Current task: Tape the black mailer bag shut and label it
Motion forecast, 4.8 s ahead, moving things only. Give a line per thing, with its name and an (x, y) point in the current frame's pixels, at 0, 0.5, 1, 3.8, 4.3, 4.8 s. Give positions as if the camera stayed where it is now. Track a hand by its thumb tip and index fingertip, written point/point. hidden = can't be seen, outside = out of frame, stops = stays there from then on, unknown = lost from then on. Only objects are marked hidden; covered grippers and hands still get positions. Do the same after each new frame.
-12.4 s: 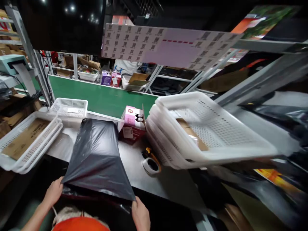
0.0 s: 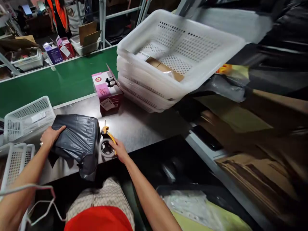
black mailer bag: (77, 140) (74, 140) (71, 140) (84, 138) (84, 138) (86, 145)
yellow tape dispenser with tape roll: (108, 142) (95, 156) (98, 124) (102, 141) (99, 140) (97, 139)
right hand: (109, 145)/(108, 139) (96, 142)/(94, 138) (96, 121)/(93, 119) (108, 149)/(99, 137) unknown

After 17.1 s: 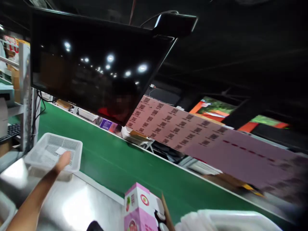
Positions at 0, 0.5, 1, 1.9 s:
white shipping label: (61, 151) (58, 166) (108, 206) hidden

